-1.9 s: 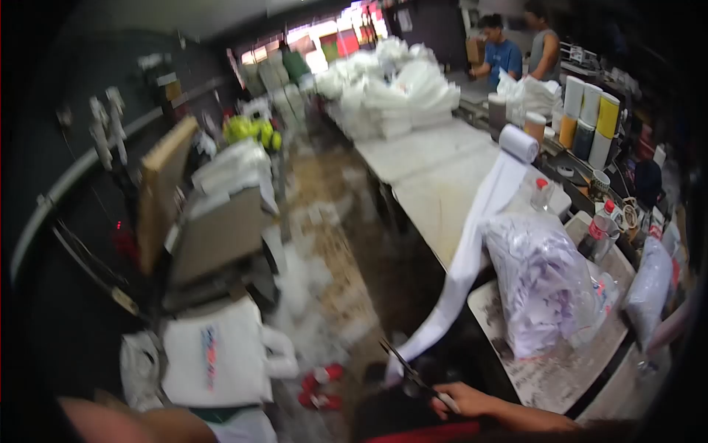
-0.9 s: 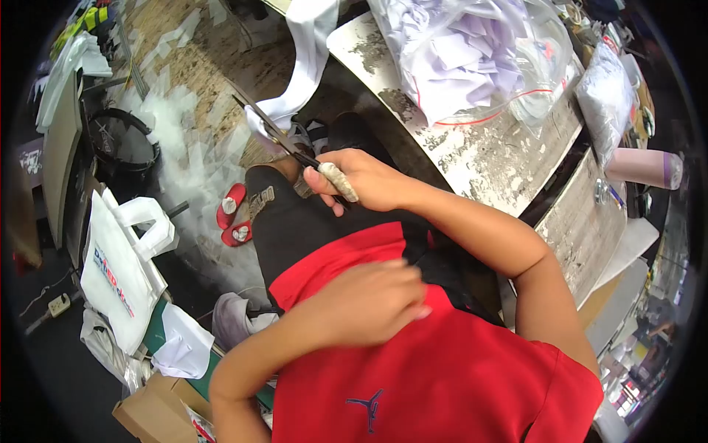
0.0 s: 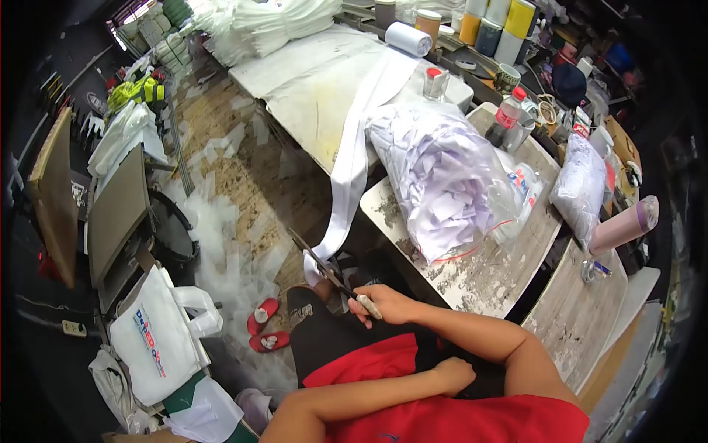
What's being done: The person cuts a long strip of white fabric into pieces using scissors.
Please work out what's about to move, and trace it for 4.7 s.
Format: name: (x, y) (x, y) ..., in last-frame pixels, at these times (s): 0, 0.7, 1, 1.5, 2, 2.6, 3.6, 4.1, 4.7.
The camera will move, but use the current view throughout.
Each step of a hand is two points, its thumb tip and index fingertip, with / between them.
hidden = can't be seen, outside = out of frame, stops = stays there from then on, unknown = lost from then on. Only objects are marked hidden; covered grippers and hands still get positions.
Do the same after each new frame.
large metal scissors: (335, 282) (337, 285) (336, 283) (334, 283) (333, 286) (332, 285) (329, 286) (331, 286) (320, 306)
left hand: (451, 385)/(455, 380) (445, 390)/(446, 385) (425, 395)/(421, 387) (460, 388)/(468, 367) (471, 387)/(467, 383) (465, 389)/(468, 382) (465, 387)/(468, 381) (464, 388)/(467, 381) (264, 299)/(263, 288)
right hand: (345, 298)/(355, 312) (347, 302)/(360, 314) (347, 301)/(358, 314) (345, 301)/(355, 315) (343, 303)/(356, 315) (343, 305)/(353, 317) (342, 304)/(353, 316) (342, 306)/(353, 318) (340, 320)/(351, 329)

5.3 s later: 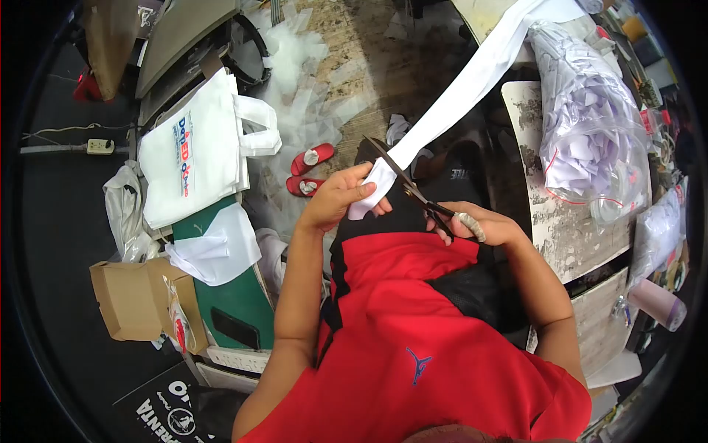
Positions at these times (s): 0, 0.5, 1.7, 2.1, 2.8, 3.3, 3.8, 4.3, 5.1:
large metal scissors: (418, 195) (418, 188) (432, 184) (431, 180) (434, 182) (427, 185) (433, 179) (460, 164) (461, 186)
long white fabric strip: (473, 83) (476, 74) (494, 64) (484, 64) (425, 82) (414, 124) (427, 107) (521, 89) (521, 89)
bunch of white fabric pieces: hidden hidden hidden hidden (347, 163) (341, 208) (352, 209) (543, 254) hidden
left hand: (379, 183)/(392, 170) (350, 150)/(396, 127) (380, 132)/(406, 158) (367, 128)/(391, 159) (295, 121)/(350, 165) (286, 177)/(354, 213) (314, 178)/(362, 214) (552, 282)/(558, 248) (535, 174)/(523, 168)
right hand: (443, 218)/(436, 227) (461, 216)/(442, 227) (463, 215)/(439, 223) (450, 205)/(456, 223) (459, 210)/(455, 225) (455, 215)/(451, 224) (456, 207)/(466, 220) (489, 231)/(492, 208) (458, 204)/(462, 211)

